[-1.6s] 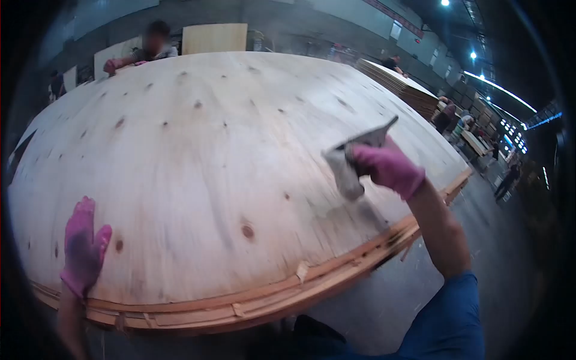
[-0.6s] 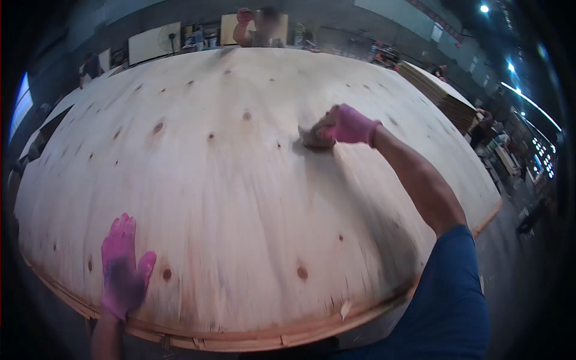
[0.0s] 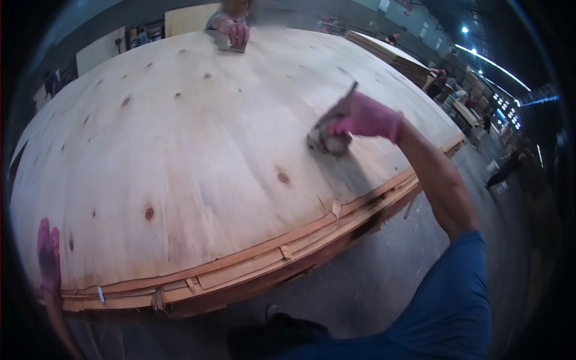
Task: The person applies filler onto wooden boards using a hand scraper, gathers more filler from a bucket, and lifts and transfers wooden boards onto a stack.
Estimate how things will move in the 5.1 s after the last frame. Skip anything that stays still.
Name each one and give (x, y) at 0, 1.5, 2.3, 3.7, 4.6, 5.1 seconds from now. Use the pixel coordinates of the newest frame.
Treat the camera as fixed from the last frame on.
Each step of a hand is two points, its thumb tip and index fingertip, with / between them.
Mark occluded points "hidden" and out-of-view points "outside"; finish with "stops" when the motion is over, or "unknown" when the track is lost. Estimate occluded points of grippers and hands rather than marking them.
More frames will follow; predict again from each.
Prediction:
metal hand scraper with filler: (331, 126) (70, 257) (79, 258) (62, 112) (28, 198) hidden
right hand: (334, 131)/(328, 122) (66, 265)/(79, 256) (76, 261)/(82, 249) (59, 113)/(64, 104) (27, 204)/(30, 194) unknown

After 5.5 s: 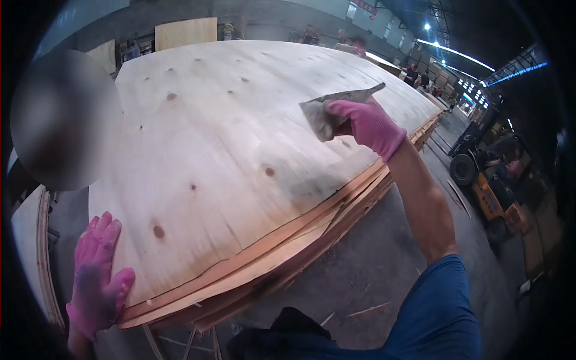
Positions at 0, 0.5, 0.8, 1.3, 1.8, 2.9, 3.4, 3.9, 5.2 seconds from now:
metal hand scraper with filler: (331, 106) (307, 180) (195, 276) (231, 230) (60, 313) (95, 82) (141, 30) (179, 35) hidden
left hand: (124, 276)/(112, 225) (109, 281)/(99, 233) (95, 337)/(71, 275) (85, 311)/(85, 283) (67, 247)/(74, 235) (86, 166)/(90, 168) (120, 90)/(124, 88) (125, 106)/(129, 106) (119, 73)/(117, 72)
right hand: (327, 120)/(321, 116) (299, 190)/(299, 182) (179, 291)/(207, 277) (218, 244)/(244, 237) (59, 312)/(67, 306) (94, 84)/(100, 83) (139, 28)/(144, 29) (175, 36)/(183, 35) (92, 122)/(90, 127)

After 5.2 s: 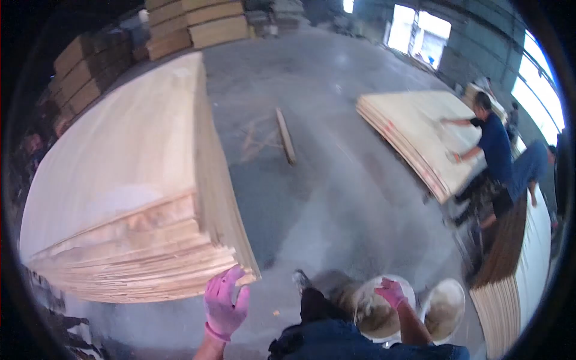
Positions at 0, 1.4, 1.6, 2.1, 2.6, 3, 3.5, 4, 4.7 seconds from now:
large knotted plywood sheet: (112, 148) (47, 202) (38, 229) (43, 258) (41, 253) (39, 261) (38, 254) (40, 255) hidden
left hand: (245, 289)/(238, 269) (134, 266)/(136, 247) (128, 288)/(123, 266) (126, 275)/(129, 256) (122, 276)/(127, 259) (120, 278)/(121, 258) (133, 273)/(125, 254) (127, 275)/(133, 257) unknown
right hand: (378, 286)/(381, 282) (154, 244)/(136, 245) (140, 273)/(126, 269) (172, 208)/(161, 190) (178, 193)/(166, 177) (153, 220)/(146, 207) (153, 221)/(148, 212) (162, 208)/(155, 197) (181, 187)/(173, 166)

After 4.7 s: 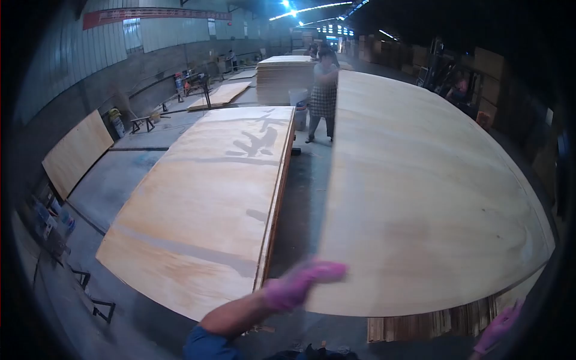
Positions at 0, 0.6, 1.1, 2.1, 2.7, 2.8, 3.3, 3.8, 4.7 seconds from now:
large knotted plywood sheet: (419, 171) (355, 171) (372, 174) (195, 220) (205, 208) (210, 209) (207, 211) (204, 190) (229, 204)
left hand: (329, 269)/(343, 271) (209, 290)/(209, 290) (301, 318)/(300, 316) (166, 286)/(168, 294) (203, 286)/(199, 293) (191, 291)/(188, 297) (162, 285)/(173, 291) (158, 276)/(172, 281) (170, 284)/(175, 281)
right hand: (510, 312)/(521, 302) (420, 269)/(420, 254) (354, 260)/(353, 231) (253, 291)/(262, 293) (242, 302)/(254, 303) (238, 302)/(248, 303) (241, 288)/(245, 298) (245, 290)/(253, 294) (236, 340)/(255, 346)

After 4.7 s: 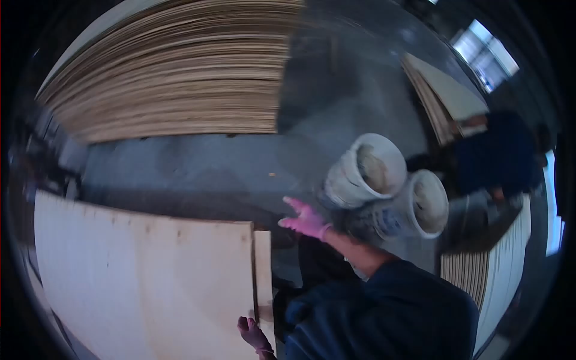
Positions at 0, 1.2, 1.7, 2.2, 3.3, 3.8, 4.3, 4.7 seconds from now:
metal hand scraper with filler: hidden (369, 169) (359, 171) (365, 159) outside outside outside outside
left hand: (249, 321)/(242, 317) (363, 171)/(355, 167) (364, 170)/(353, 167) (322, 255)/(308, 258) outside outside outside outside
right hand: (286, 220)/(288, 201) (367, 170)/(366, 169) (362, 176)/(359, 174) (372, 156)/(365, 154) outside outside outside outside

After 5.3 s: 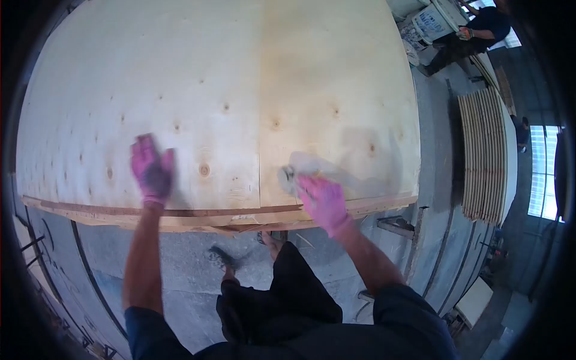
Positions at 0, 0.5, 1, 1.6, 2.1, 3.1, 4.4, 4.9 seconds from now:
metal hand scraper with filler: (293, 180) (276, 69) (260, 42) (218, 194) (123, 191) (62, 190) (44, 191) (36, 188)
left hand: (169, 151)/(148, 134) (133, 117)/(112, 109) (135, 118)/(113, 109) (88, 164)/(78, 151) (86, 164)/(74, 151) (43, 168)/(37, 160) (28, 170)/(24, 165) (26, 171)/(22, 165)
right hand: (298, 192)/(298, 178) (281, 71)/(288, 63) (264, 42)/(269, 38) (222, 201)/(223, 189) (123, 202)/(124, 190) (63, 198)/(64, 193) (44, 191)/(45, 187) (36, 194)/(37, 186)

